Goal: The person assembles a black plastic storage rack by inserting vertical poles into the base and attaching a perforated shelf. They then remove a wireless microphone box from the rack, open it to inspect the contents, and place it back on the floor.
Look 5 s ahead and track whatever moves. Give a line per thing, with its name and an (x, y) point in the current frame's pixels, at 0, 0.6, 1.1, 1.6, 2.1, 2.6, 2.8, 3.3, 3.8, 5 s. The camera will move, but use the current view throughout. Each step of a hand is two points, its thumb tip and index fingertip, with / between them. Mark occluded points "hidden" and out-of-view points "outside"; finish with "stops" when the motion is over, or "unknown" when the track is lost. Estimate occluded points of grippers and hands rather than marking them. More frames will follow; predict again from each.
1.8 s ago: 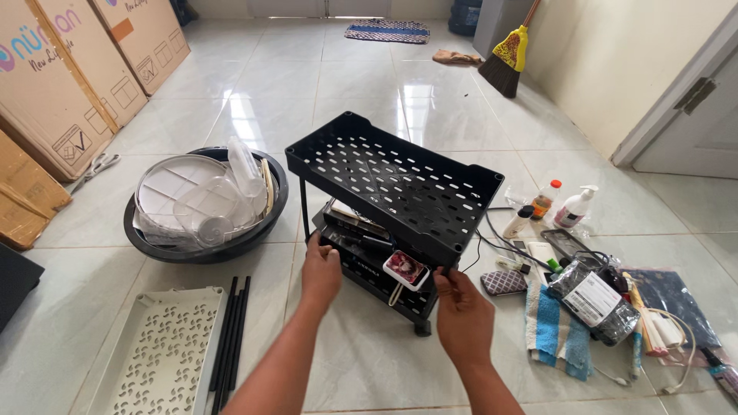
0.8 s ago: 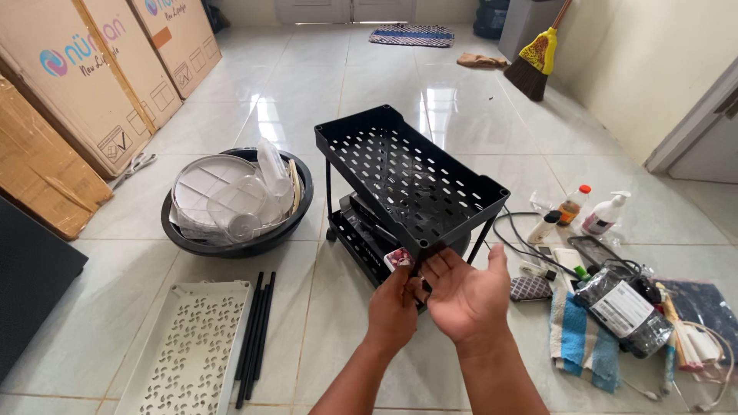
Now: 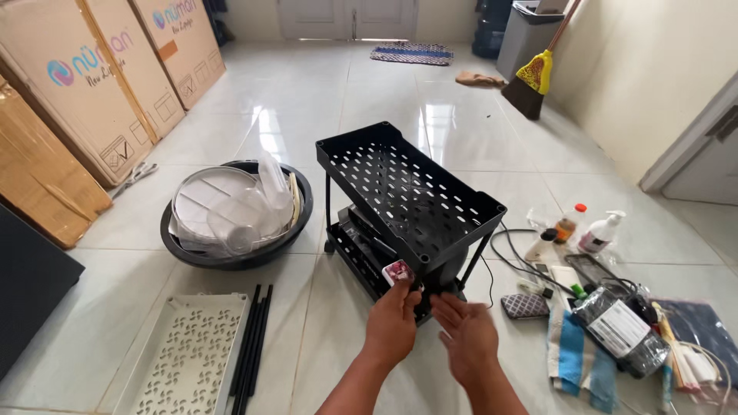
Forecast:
black perforated shelf tray: (408, 194) (408, 187) (405, 195) (405, 183) (403, 191) (404, 195) (396, 174) (395, 192) (400, 206) (394, 189)
black wheeled rack base with poles: (371, 261) (372, 256) (373, 262) (370, 252) (368, 260) (368, 265) (363, 245) (365, 262) (373, 278) (391, 308)
left hand: (412, 283)/(412, 278) (410, 287)/(411, 281) (408, 285)/(411, 274) (406, 289)/(407, 278) (404, 288)/(405, 280) (401, 291)/(405, 276) (396, 292)/(402, 277) (402, 289)/(407, 286) (404, 296)/(407, 280) (344, 283)/(354, 288)
right hand: (463, 288)/(438, 285) (437, 286)/(431, 284) (497, 285)/(438, 274) (490, 277)/(434, 265) (490, 276)/(432, 260) (493, 281)/(431, 269) (497, 274)/(430, 262) (496, 284)/(435, 283) (495, 253)/(427, 238) (444, 270)/(440, 272)

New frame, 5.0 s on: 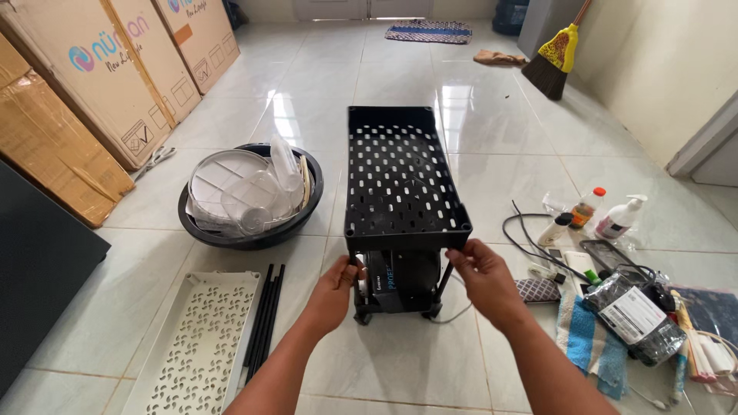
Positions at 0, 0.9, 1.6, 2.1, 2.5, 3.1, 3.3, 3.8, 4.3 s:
black wheeled rack base with poles: (398, 290) (374, 268) (374, 271) (379, 273) (379, 273) (390, 260) stops
black portable speaker: (415, 274) (415, 274) (415, 274) (358, 273) (382, 267) (426, 274) (473, 281) (492, 263) (472, 278)
left hand: (353, 266)/(363, 271) (373, 267)/(388, 261) (393, 286)/(395, 290) (387, 297)/(344, 248) (382, 298)/(352, 246) (352, 275)/(349, 263) (342, 270)/(342, 265) (337, 267)/(340, 263) (342, 261)/(345, 255)
right hand: (449, 253)/(446, 256) (419, 225)/(398, 237) (445, 236)/(416, 242) (405, 242)/(414, 219) (411, 254)/(413, 237) (461, 265)/(458, 251) (504, 264)/(507, 256) (515, 264)/(526, 265) (440, 270)/(398, 260)

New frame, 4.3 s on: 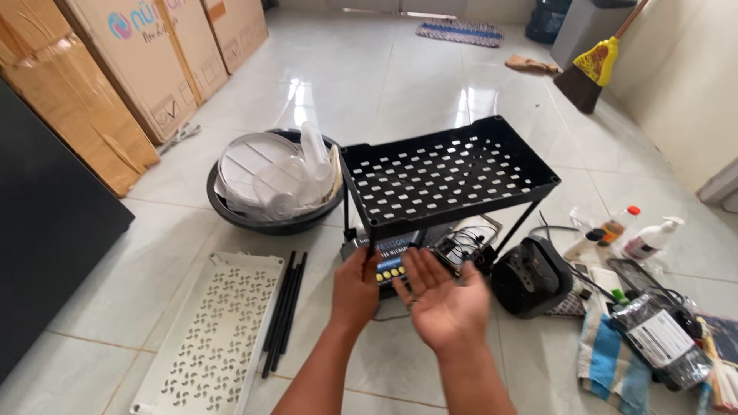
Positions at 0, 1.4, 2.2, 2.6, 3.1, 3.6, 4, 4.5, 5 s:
black perforated shelf tray: (447, 174) (466, 180) (480, 181) (489, 196) (489, 194) (481, 182) (441, 185) (452, 184) (458, 180)
black wheeled rack base with poles: (421, 256) (429, 279) (446, 279) (452, 289) (457, 292) (450, 287) (416, 264) (423, 258) (427, 253)
left hand: (374, 256)/(376, 250) (372, 237)/(356, 212) (408, 254)/(408, 253) (411, 255)/(411, 254) (408, 262)/(407, 262) (404, 255)/(403, 258) (418, 279)/(420, 281) (441, 295)/(438, 294) (438, 297)/(438, 282)
right hand: (473, 270)/(431, 257) (487, 214)/(476, 219) (502, 273)/(454, 246) (490, 275)/(452, 249) (486, 269)/(444, 241) (502, 290)/(514, 290) (516, 279)/(517, 273) (485, 293)/(464, 280) (464, 329)/(453, 276)

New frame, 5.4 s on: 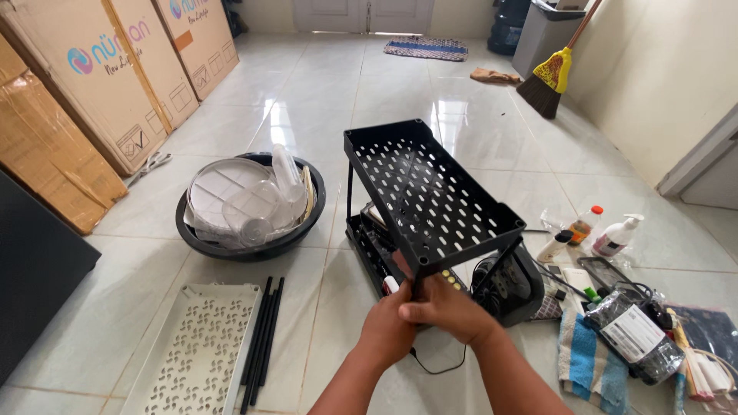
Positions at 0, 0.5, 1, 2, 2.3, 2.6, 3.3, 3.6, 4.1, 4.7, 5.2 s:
black perforated shelf tray: (429, 194) (429, 186) (433, 181) (356, 201) (354, 219) (346, 220) (364, 192) (376, 194) (394, 214) (377, 205) (357, 205)
black wheeled rack base with poles: (401, 265) (407, 256) (399, 278) (393, 312) (349, 326) (350, 314) (358, 285) (358, 282) (380, 291) (376, 284) (372, 278)
left hand: (408, 318)/(413, 293) (410, 309)/(409, 273) (413, 314)/(408, 310) (286, 232)/(298, 229) (271, 227)/(284, 232) (262, 218)/(280, 221) (278, 169)/(294, 180) (286, 165)/(300, 174) (296, 182)/(310, 193) (274, 171)/(285, 178) (291, 230)/(247, 212)
right hand: (401, 318)/(404, 268) (420, 311)/(407, 274) (478, 205)/(469, 211) (548, 236)/(524, 234) (436, 232)/(424, 216) (396, 219)/(390, 209) (421, 217)/(416, 210) (420, 198)/(419, 187) (440, 228)/(436, 218) (461, 216)/(460, 222) (451, 217)/(449, 220)

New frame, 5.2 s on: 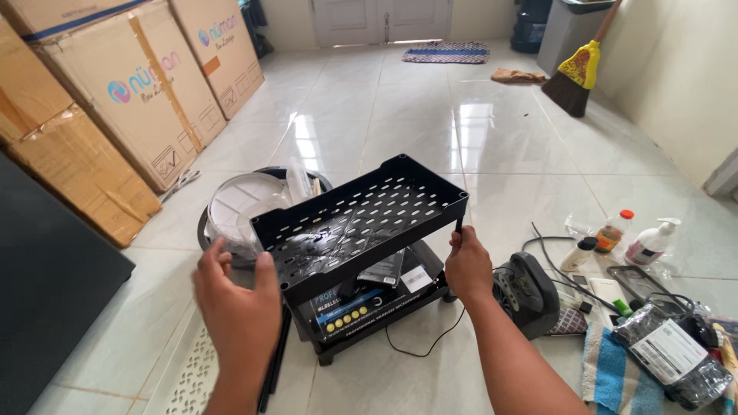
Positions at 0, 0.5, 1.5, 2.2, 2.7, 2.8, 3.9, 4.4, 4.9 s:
black perforated shelf tray: (360, 225) (354, 215) (338, 256) (332, 266) (364, 153) (377, 164) (178, 228) (122, 382) (152, 365)
black wheeled rack base with poles: (369, 302) (371, 294) (370, 321) (380, 319) (379, 317) (372, 318) stops
left hand: (283, 256)/(241, 238) (389, 250)/(393, 239) (449, 253)/(463, 216) (458, 245)/(459, 239) (493, 196)/(501, 194) (499, 218)/(507, 216) (58, 307)/(86, 293) outside (133, 413)/outside
right hand: (456, 235)/(455, 238) (432, 284)/(440, 285) (452, 255)/(449, 256) (439, 265)/(446, 264) (488, 269)/(466, 266) (532, 251)/(495, 243) (286, 204)/(289, 217) (192, 317)/(213, 306) (377, 293)/(401, 291)

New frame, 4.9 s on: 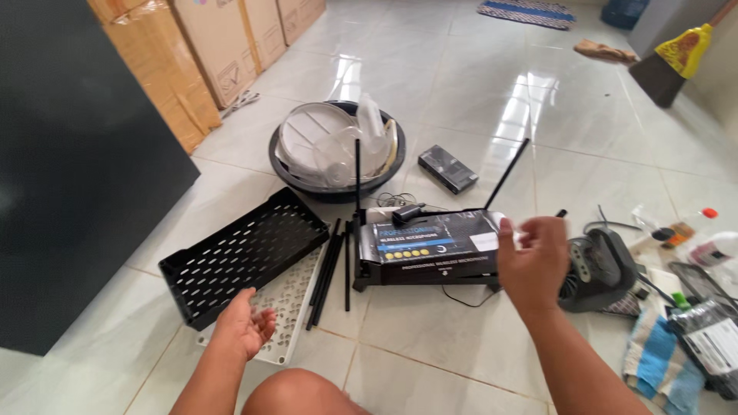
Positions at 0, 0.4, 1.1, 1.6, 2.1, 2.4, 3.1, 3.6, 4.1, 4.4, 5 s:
black wheeled rack base with poles: (429, 256) (440, 247) (470, 240) (477, 243) stops
wireless microphone box: (429, 244) (429, 244) (478, 236) (488, 237) (483, 232) (485, 233) (482, 230) (472, 206) (566, 172) (649, 282) (570, 349)
left hand: (254, 283)/(257, 297) (389, 235)/(384, 234) (465, 264)/(462, 265) (472, 258)/(467, 255) (465, 200)/(456, 184) (454, 213)/(448, 187) (454, 200)/(454, 194) (442, 176)/(447, 167) (532, 92)/(532, 89) (628, 175)/(625, 175) (563, 303)/(568, 299)
right hand: (499, 220)/(520, 224) (547, 210)/(556, 216) (479, 238)/(480, 249) (509, 183)/(510, 184) (498, 178)/(490, 181) (503, 224)/(501, 230) (495, 249)/(495, 263) (506, 216)/(503, 226) (627, 188)/(616, 214) (700, 311)/(680, 332) (575, 387)/(580, 396)

